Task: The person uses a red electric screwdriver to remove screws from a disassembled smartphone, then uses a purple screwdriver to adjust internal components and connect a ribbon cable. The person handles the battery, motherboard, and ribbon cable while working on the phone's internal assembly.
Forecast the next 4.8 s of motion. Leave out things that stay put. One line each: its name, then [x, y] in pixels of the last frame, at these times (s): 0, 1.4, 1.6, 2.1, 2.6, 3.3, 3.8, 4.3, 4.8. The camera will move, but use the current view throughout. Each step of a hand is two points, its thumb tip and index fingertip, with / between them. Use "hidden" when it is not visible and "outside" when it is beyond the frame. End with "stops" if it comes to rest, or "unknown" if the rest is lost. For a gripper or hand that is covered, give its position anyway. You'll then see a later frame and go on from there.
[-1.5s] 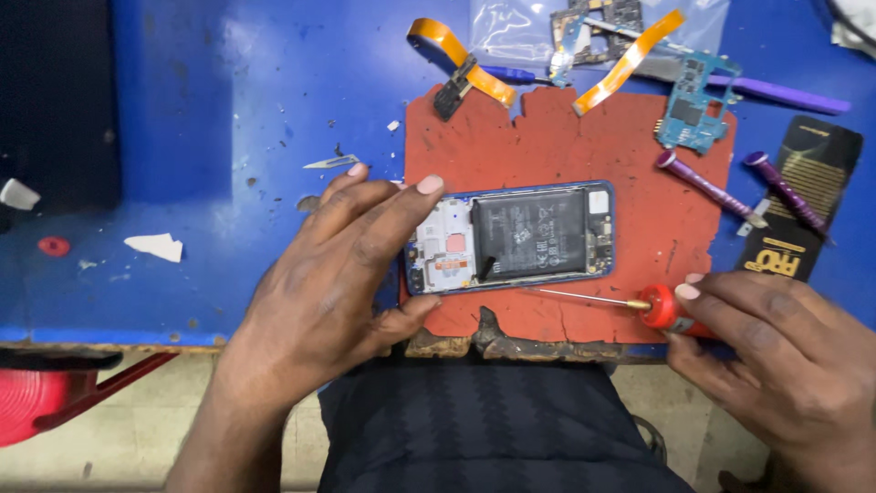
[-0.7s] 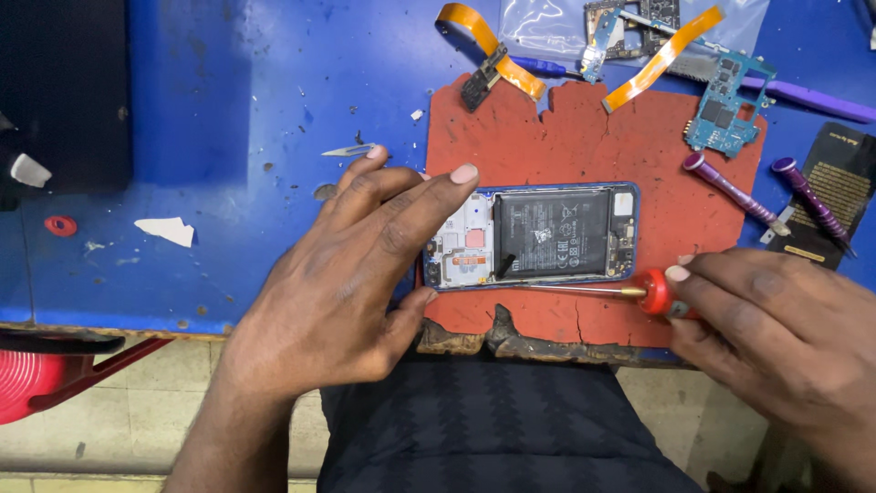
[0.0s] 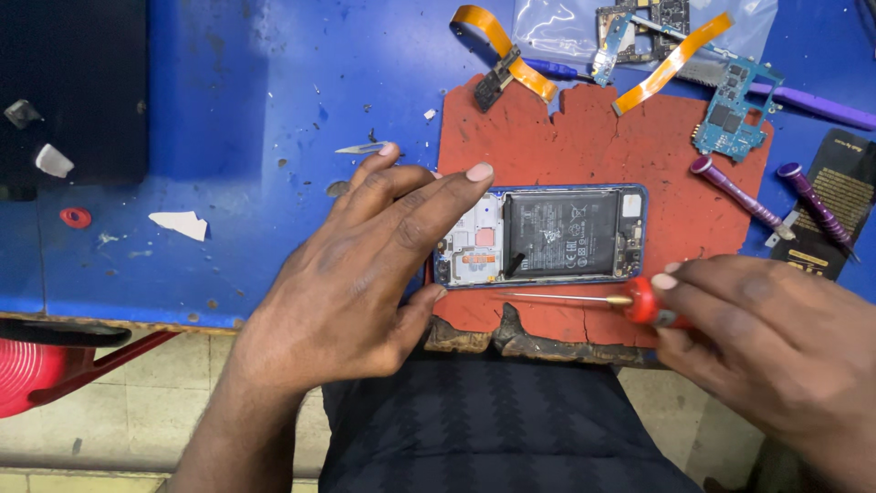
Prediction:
opened blue smartphone: [542, 236] [587, 212] [587, 212] [587, 212] [587, 212] [587, 212] [599, 223] [601, 235] [603, 238]
red electric screwdriver: [653, 303] [605, 428] [595, 419] [590, 420] [634, 379] [717, 346] [689, 346] [684, 356] [687, 366]
left hand: [434, 293]/[473, 167] [481, 362]/[465, 378] [479, 369]/[454, 385] [483, 369]/[445, 370] [427, 343]/[395, 349] [406, 189]/[386, 121] [484, 304]/[492, 204] [496, 322]/[500, 224] [498, 327]/[504, 231]
right hand: [668, 312]/[673, 283] [613, 461]/[593, 388] [617, 439]/[617, 389] [600, 429]/[606, 389] [645, 400]/[649, 351] [676, 346]/[736, 320] [661, 347]/[712, 326] [652, 360]/[707, 336] [654, 367]/[708, 353]

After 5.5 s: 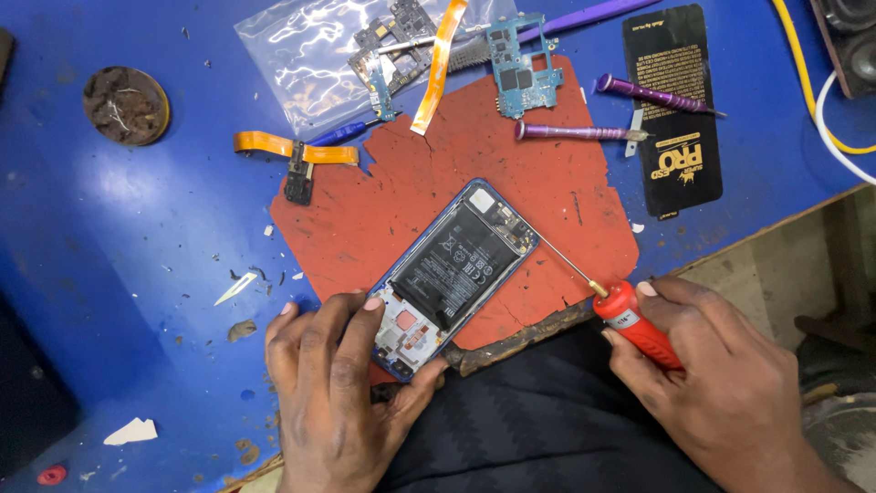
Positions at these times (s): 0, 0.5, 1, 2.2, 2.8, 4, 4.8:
opened blue smartphone: [446, 278] [448, 277] [447, 276] [435, 279] [405, 294] [403, 300] [410, 293]
red electric screwdriver: [639, 326] [643, 328] [653, 335] [660, 269] [661, 244] [572, 286] [630, 253]
left hand: [437, 370]/[372, 303] [438, 369]/[370, 301] [436, 370]/[366, 302] [401, 355]/[337, 294] [388, 358]/[314, 284] [386, 365]/[321, 283] [387, 360]/[323, 282]
right hand: [615, 343]/[653, 304] [614, 343]/[656, 311] [627, 349]/[666, 317] [683, 292]/[692, 257] [703, 233]/[684, 218] [635, 283]/[614, 253] [643, 256]/[642, 189]

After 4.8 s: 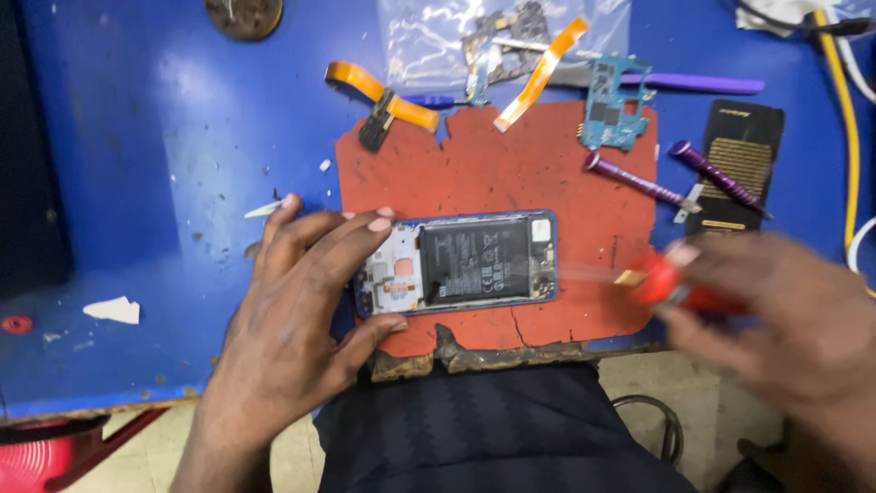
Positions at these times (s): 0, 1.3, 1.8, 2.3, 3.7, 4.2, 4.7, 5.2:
red electric screwdriver: [677, 288] [762, 149] stops
orange ribbon cable with white arrow: [542, 73] [564, 108] [485, 235] [469, 231] [537, 309] [523, 275] [516, 277] [513, 277]
left hand: [400, 324]/[380, 223] [424, 290]/[437, 263] [503, 256]/[488, 158] [484, 241]/[483, 212] [506, 339]/[531, 294] [495, 310]/[517, 267] [488, 313]/[509, 266] [484, 312]/[504, 266]
right hand: [664, 308]/[687, 244] [598, 74]/[607, 56] [587, 158]/[577, 115] [516, 301]/[527, 256] [559, 299]/[556, 283] [584, 277]/[585, 257] [545, 306]/[546, 273] [537, 315]/[535, 273]

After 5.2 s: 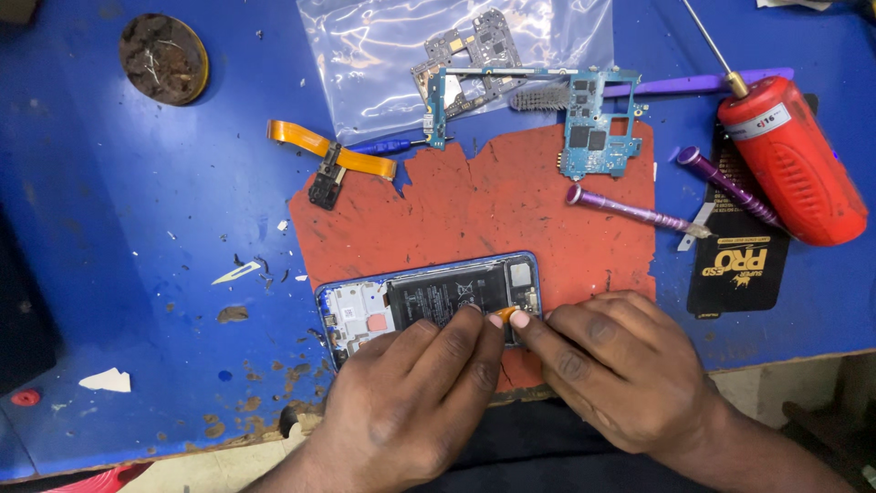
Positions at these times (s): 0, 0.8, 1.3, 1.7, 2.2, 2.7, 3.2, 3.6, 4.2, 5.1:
opened blue smartphone: [428, 304] [428, 304] [428, 304] [441, 297] [460, 308] [464, 313] [424, 334] [406, 359] stops
orange ribbon cable with white arrow: [504, 315] [502, 316] [497, 320] [478, 321] [470, 334] [457, 338] stops
black phone speaker cover: [327, 179] [327, 179] [327, 179] [327, 179] [327, 179] [327, 179] [327, 179] [343, 241] [539, 291] [522, 315]
left hand: [469, 364]/[486, 317] [472, 369]/[489, 321] [459, 376]/[474, 329] [450, 356]/[436, 308] [461, 369]/[447, 284] [457, 370]/[444, 286] [303, 225]/[278, 208] [342, 277]/[325, 278] [425, 366]/[435, 361] [489, 405]/[494, 383]
right hand: [531, 357]/[525, 316] [537, 356]/[525, 317] [535, 354]/[522, 311] [553, 330]/[532, 302] [541, 342]/[518, 301] [546, 344]/[525, 305] [543, 328]/[531, 305] [587, 298]/[584, 270] [576, 300]/[568, 251] [547, 324]/[538, 303]

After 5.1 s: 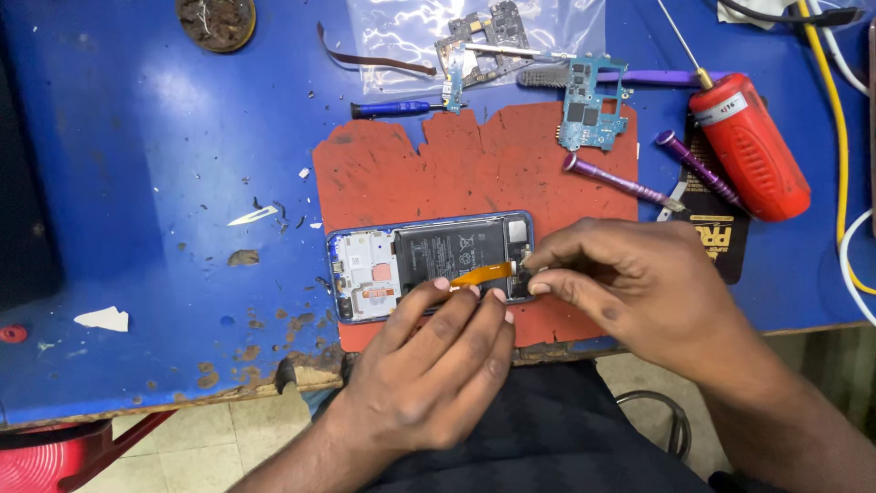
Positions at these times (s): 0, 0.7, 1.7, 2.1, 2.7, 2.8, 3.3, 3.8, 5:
opened blue smartphone: [431, 266] [432, 264] [435, 254] [434, 259] [432, 260] [431, 260] [423, 267] [422, 268] [374, 300]
black phone speaker cover: [520, 273] [520, 271] [521, 250] stops
light purple screwdriver: [623, 183] [623, 183] [623, 183] [623, 183] [605, 188] [606, 189] [704, 116] [582, 60] [388, 45]
flat metal blade: [672, 201] [672, 201] [672, 201] [672, 201] [623, 172] [615, 167] [575, 144] [481, 119] [230, 174]
left hand: [493, 343]/[499, 320] [495, 345]/[515, 298] [503, 338]/[513, 296] [498, 339]/[517, 284] [491, 338]/[519, 288] [492, 338]/[518, 287] [499, 336]/[517, 290] [495, 344]/[514, 296] [200, 203]/[176, 168]
right hand: [543, 279]/[535, 261] [525, 294]/[519, 255] [550, 297]/[532, 252] [563, 301]/[537, 259] [618, 196]/[626, 181] [617, 200]/[634, 190] [662, 136]/[755, 54] [544, 82]/[628, 0] [380, 63]/outside

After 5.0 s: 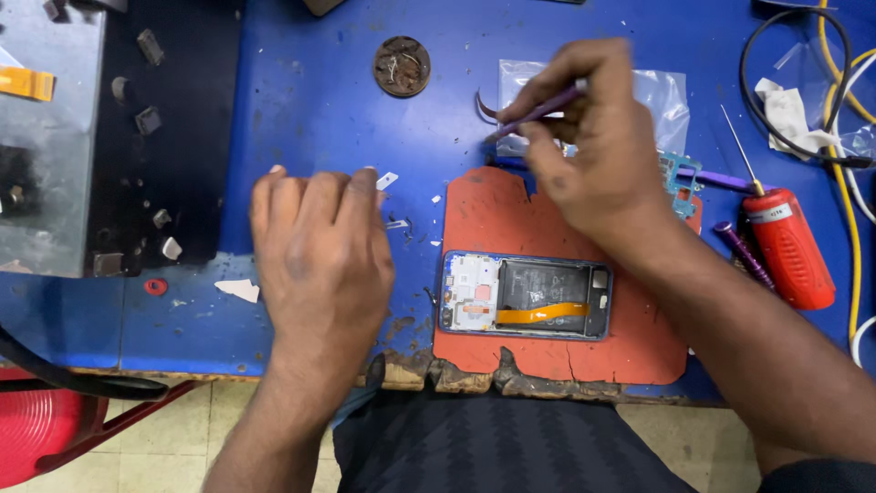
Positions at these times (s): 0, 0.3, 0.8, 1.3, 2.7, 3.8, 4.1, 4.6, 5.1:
light purple screwdriver: [539, 112] [645, 176] [711, 291] [705, 315] [620, 301] [627, 302] [629, 303] [741, 204] [563, 145]
left hand: [375, 198]/[371, 168] [512, 260]/[502, 215] [594, 301]/[595, 284] [608, 322]/[617, 285] [576, 355]/[590, 309] [578, 351]/[589, 306] [571, 355]/[587, 307] [570, 358]/[589, 306] [583, 368]/[594, 321]
right hand: [530, 123]/[555, 79] [637, 191]/[702, 136] [691, 297]/[780, 281] [683, 321]/[770, 297] [619, 316]/[658, 284] [616, 322]/[632, 288] [603, 311]/[632, 285] [708, 206]/[783, 186] [548, 156]/[583, 124]

